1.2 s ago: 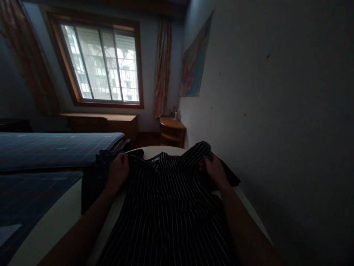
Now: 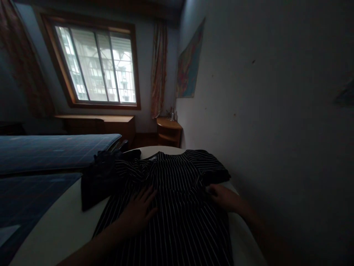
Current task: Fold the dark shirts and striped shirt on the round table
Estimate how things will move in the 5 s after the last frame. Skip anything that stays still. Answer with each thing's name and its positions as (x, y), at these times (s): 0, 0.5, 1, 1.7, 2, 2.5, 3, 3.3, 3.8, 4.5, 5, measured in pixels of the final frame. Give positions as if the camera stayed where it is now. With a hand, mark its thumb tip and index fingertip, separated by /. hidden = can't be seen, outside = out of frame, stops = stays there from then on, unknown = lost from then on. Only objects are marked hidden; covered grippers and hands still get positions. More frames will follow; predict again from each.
black shirt with white stripes: (169, 205) (168, 207) (167, 205) (165, 204) (166, 204) (167, 206) (166, 207) (167, 208) (166, 207) (161, 204) (162, 203)
left hand: (154, 208)/(156, 191) (159, 224)/(165, 200) (161, 206)/(162, 193) (163, 215)/(162, 192) (164, 215)/(163, 192) (160, 230)/(166, 204) outside/(164, 249) (138, 239)/(144, 210) (138, 211)/(145, 201) (103, 147)/(99, 139) (134, 171)/(137, 165)
right hand: (210, 195)/(209, 193) (209, 201)/(204, 188) (216, 210)/(205, 188) (202, 197)/(201, 190) (204, 199)/(200, 192) (211, 206)/(200, 194) (230, 228)/(221, 213) (201, 247)/(191, 217) (194, 228)/(186, 212) (178, 233)/(177, 206) (163, 236)/(164, 204)

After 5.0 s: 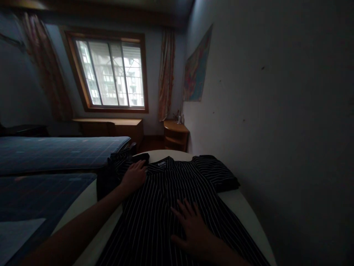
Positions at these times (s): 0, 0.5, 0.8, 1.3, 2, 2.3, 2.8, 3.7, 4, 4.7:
black shirt with white stripes: (170, 208) (174, 201) (176, 198) (172, 201) (170, 207) (172, 206) (172, 205) (170, 199) stops
left hand: (144, 175)/(147, 169) (163, 174)/(157, 172) (164, 169)/(160, 164) (167, 180)/(166, 176) (158, 201)/(154, 188) (165, 188)/(165, 180) (167, 196)/(167, 185) (168, 192)/(169, 180) stops
right hand: (171, 241)/(171, 209) (170, 250)/(168, 210) (163, 230)/(166, 199) (173, 213)/(172, 198) (176, 225)/(176, 200) (181, 208)/(178, 195) (185, 217)/(186, 198) (204, 161)/(204, 158) (209, 165)/(210, 164) (215, 167)/(215, 168)

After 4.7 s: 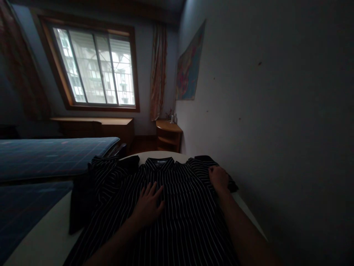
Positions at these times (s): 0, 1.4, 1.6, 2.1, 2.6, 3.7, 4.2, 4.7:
right hand: (211, 169)/(210, 170) (212, 163)/(212, 163) (213, 163)/(213, 165) (222, 171)/(220, 170) (204, 163)/(202, 161) (225, 155)/(228, 155) (236, 157)/(250, 154) (189, 171)/(188, 156)

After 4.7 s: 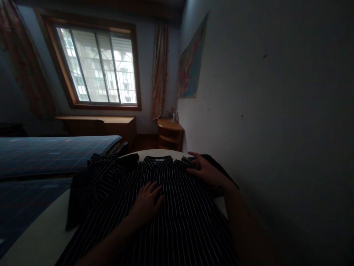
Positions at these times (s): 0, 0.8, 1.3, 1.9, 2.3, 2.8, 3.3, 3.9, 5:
black shirt with white stripes: (160, 207) (159, 208) (159, 208) (159, 207) (159, 207) (159, 207) (158, 204) (155, 199) (156, 208)
left hand: (162, 196)/(161, 187) (162, 198)/(164, 185) (156, 193)/(156, 200) (158, 192)/(159, 191) (161, 195)/(164, 190) (162, 199)/(167, 190) (164, 202)/(167, 192) (164, 200)/(167, 191) (164, 202)/(166, 194)
right hand: (188, 170)/(187, 154) (196, 170)/(194, 166) (192, 175)/(195, 174) (195, 176)/(197, 176) (192, 174)/(194, 175) (204, 169)/(204, 170) (184, 158)/(183, 158) (172, 156)/(170, 153) (199, 166)/(203, 170)

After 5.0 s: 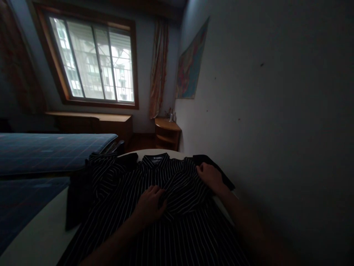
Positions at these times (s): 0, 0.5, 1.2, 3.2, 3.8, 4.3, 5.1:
black shirt with white stripes: (156, 207) (155, 210) (155, 210) (152, 211) (149, 214) (147, 213) (146, 211)
left hand: (164, 201)/(166, 193) (167, 203)/(168, 192) (170, 221)/(179, 209) (184, 180)/(182, 167) (170, 170)/(168, 166) (165, 180)/(168, 168) (167, 179)/(168, 171)
right hand: (198, 166)/(201, 170) (208, 199)/(212, 203) (209, 192)/(214, 194) (225, 234)/(216, 226) outside/(173, 226) outside (195, 207)/(196, 208)

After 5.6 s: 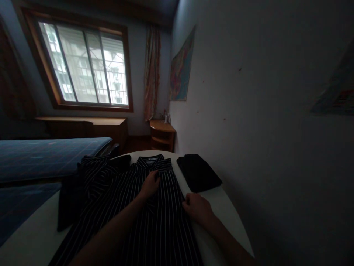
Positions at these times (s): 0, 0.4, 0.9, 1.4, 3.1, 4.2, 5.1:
black shirt with white stripes: (139, 208) (139, 207) (139, 202) (140, 201) (141, 202) (141, 199) (139, 214)
left hand: (158, 178)/(159, 171) (158, 178)/(159, 169) (161, 182)/(165, 171) (160, 180)/(162, 169) (156, 180)/(157, 176) (156, 172)/(156, 166) (163, 182)/(161, 179)
right hand: (186, 202)/(186, 205) (181, 192)/(182, 193) (167, 166)/(159, 159) (162, 163)/(163, 161) (157, 173)/(160, 168) (160, 163)/(160, 164) outside/(164, 252)

